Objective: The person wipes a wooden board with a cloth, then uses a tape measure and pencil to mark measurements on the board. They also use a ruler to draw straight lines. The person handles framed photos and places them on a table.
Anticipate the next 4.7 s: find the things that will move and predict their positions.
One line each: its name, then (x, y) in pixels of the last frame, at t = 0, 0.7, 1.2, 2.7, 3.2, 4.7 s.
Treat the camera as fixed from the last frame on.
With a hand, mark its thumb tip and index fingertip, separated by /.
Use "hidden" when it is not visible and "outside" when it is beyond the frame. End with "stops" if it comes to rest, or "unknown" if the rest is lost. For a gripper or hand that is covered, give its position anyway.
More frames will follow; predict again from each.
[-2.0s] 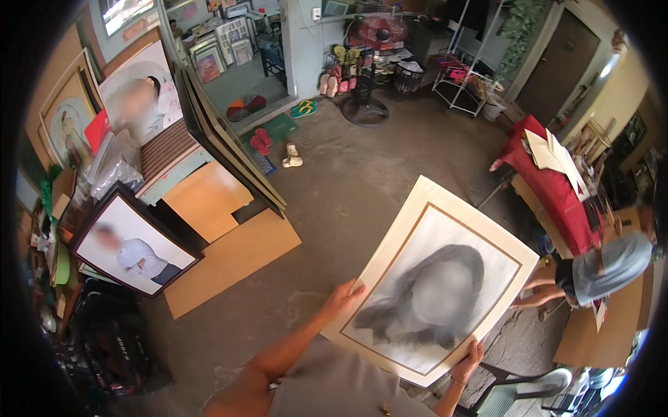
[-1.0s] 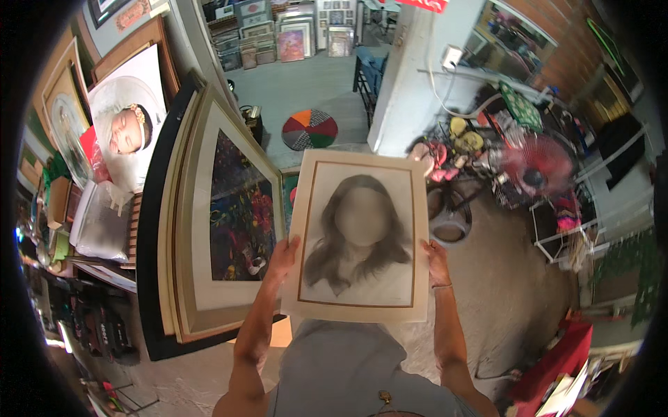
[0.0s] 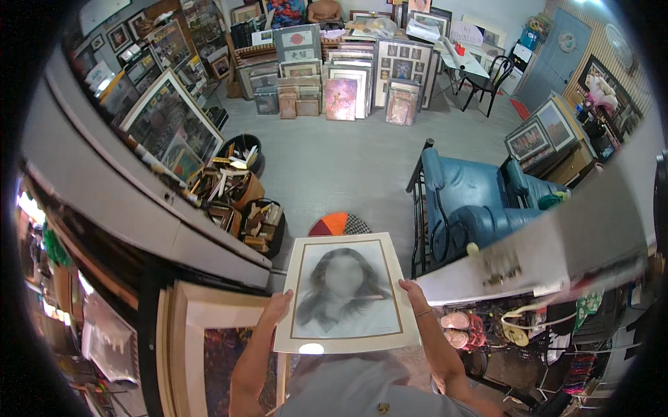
matted pencil portrait of a woman: (344, 291) (331, 169) (326, 107) (312, 56) (314, 60) (349, 115)
left hand: (291, 293)/(290, 299) (290, 166)/(286, 179) (292, 109)/(288, 120) (292, 59)/(291, 65) (291, 63)/(290, 70) (350, 140)/(350, 147)
right hand: (399, 280)/(397, 285) (374, 164)/(371, 169) (358, 98)/(355, 102) (336, 49)/(333, 51) (338, 52)/(334, 54) (342, 89)/(345, 92)

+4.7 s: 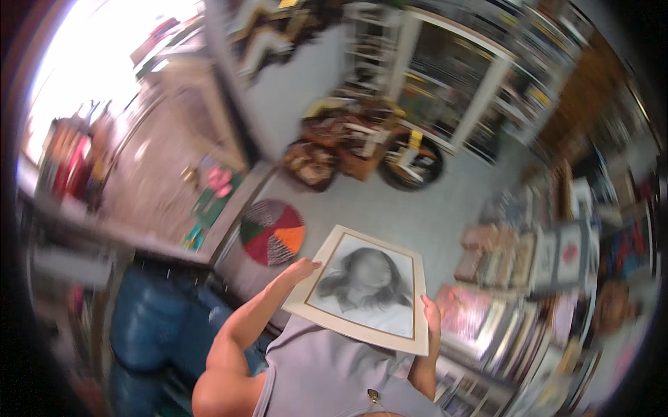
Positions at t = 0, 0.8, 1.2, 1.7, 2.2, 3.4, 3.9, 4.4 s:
matted pencil portrait of a woman: (363, 288) (245, 217) (210, 188) (157, 142) (129, 113) (161, 48) (184, 27) (197, 16)
left hand: (317, 269)/(315, 268) (210, 241)/(219, 249) (180, 216)/(187, 221) (132, 170)/(136, 175) (110, 137)/(114, 138) (146, 56)/(148, 56) (172, 32)/(173, 34) (186, 21)/(187, 22)
right hand: (422, 295)/(413, 299) (279, 184)/(276, 192) (230, 155)/(234, 160) (174, 117)/(175, 119) (144, 93)/(145, 94) (174, 40)/(173, 41) (194, 21)/(194, 23) (208, 11)/(208, 11)

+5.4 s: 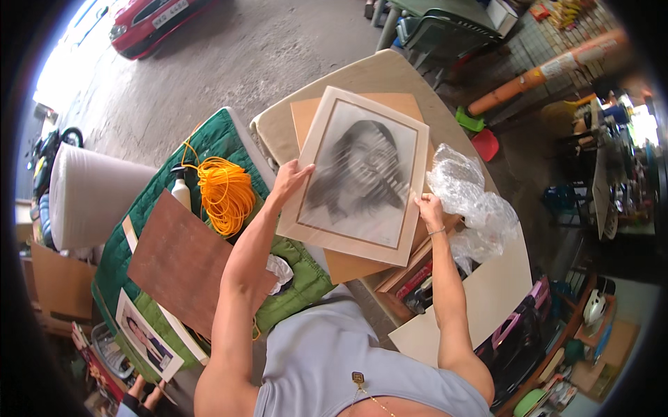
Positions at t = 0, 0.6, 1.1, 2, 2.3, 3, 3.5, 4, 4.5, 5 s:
brown wooden board: (193, 261) (193, 261) (195, 275) (218, 353) (249, 393) outside (228, 399) (250, 411) outside outside
white and dark cloth: (278, 274) (278, 274) (278, 274) (278, 274) (278, 274) (278, 274) (278, 274) (278, 274) (279, 255) (244, 289)
left hand: (312, 168)/(301, 171) (263, 239)/(247, 237) (216, 313)/(202, 323) (228, 362)/(224, 351) (254, 395)/(248, 389) outside (237, 411)/(234, 407) outside outside outside
right hand: (415, 199)/(418, 200) (399, 200)/(407, 194) (250, 260)/(248, 237) (331, 302)/(328, 291) (359, 334)/(359, 328) (307, 362)/(311, 362) (305, 358)/(307, 354) (235, 319)/(236, 314) (292, 246)/(296, 227) (256, 270)/(255, 253)

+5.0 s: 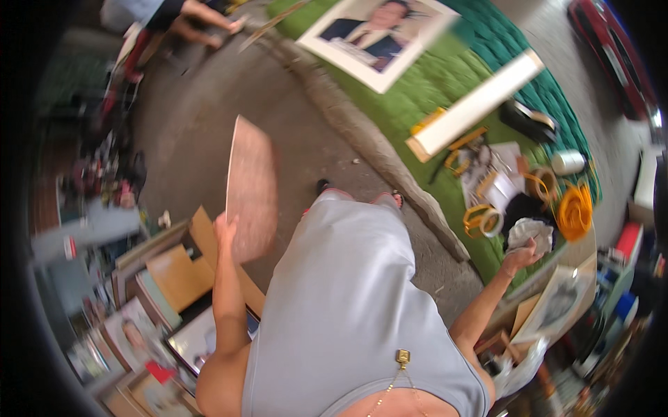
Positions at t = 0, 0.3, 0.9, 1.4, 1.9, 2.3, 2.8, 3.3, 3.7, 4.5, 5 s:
brown wooden board: (252, 190) (232, 171) (171, 196) (166, 266) (176, 297) (181, 308) (172, 314) (174, 333) (174, 326) (178, 302) (184, 304)
white and dark cloth: (529, 238) (364, 166) (153, 223) (127, 266) (141, 294) (191, 277) (213, 264) (154, 280) (181, 274) (166, 329) (155, 313)
left hand: (235, 217)/(230, 212) (218, 215)/(214, 212) (187, 245)/(185, 245) (182, 289)/(189, 290) (195, 309)/(200, 310) (201, 320)/(206, 321) (196, 323)/(199, 325) (197, 331)/(201, 329) (194, 317)/(198, 316) (199, 299)/(203, 298) (205, 297)/(210, 295)
right hand: (530, 240)/(537, 236) (386, 166)/(385, 151) (174, 219)/(165, 222) (138, 256)/(132, 263) (149, 280)/(146, 291) (201, 269)/(199, 280) (225, 262)/(226, 268) (151, 280)/(150, 275) (187, 276)/(188, 270) (166, 333)/(160, 330) (157, 317)/(157, 310)

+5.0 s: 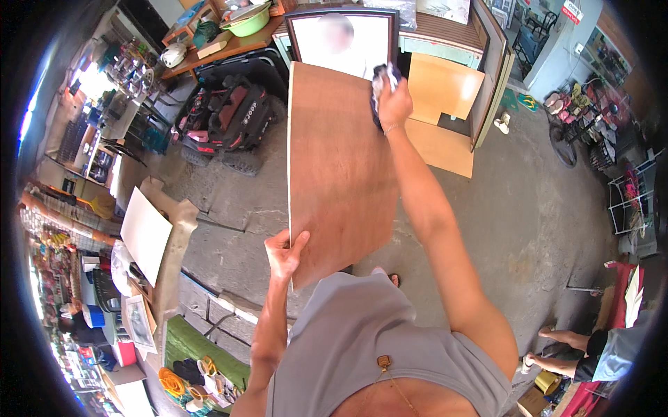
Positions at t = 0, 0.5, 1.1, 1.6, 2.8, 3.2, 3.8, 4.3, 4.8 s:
brown wooden board: (340, 170) (330, 144) (300, 143) (277, 152) (233, 246) (277, 331) (302, 339) (308, 320) (287, 294)
white and dark cloth: (385, 92) (308, 202) (374, 140) (289, 211) (345, 191) (237, 214) (142, 236) stops
left hand: (304, 233)/(304, 236) (297, 196)/(296, 198) (250, 189)/(255, 189) (312, 201)/(335, 208) (263, 253)/(278, 249) (301, 317)/(315, 313) (296, 322)/(311, 317) (296, 306)/(312, 295) (305, 268)/(333, 258)
right hand: (384, 81)/(395, 86) (314, 203)/(318, 192) (371, 135)/(360, 134) (297, 227)/(291, 221) (349, 196)/(351, 191) (383, 202)/(379, 195) (168, 228)/(170, 228) (216, 299)/(220, 298) (246, 324)/(253, 318)

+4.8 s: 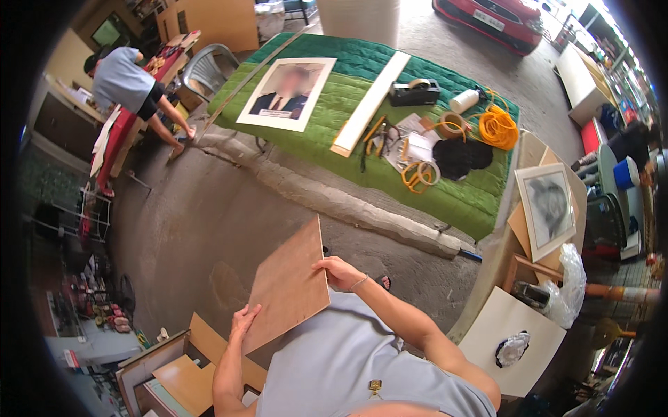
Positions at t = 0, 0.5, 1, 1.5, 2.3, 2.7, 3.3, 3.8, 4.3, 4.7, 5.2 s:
brown wooden board: (289, 285) (267, 172) (391, 117) (388, 114) (377, 97) stops
left hand: (259, 308)/(247, 306) (203, 250)/(207, 255) (254, 252)/(254, 256) (235, 157)/(232, 159) (265, 111)/(258, 109) (263, 107)/(262, 107) stops
right hand: (311, 263)/(308, 268) (318, 198)/(312, 185) (422, 156)/(425, 140) (420, 130)/(420, 124) (319, 106)/(334, 106) (318, 112)/(326, 117) (320, 113)/(328, 116) stops

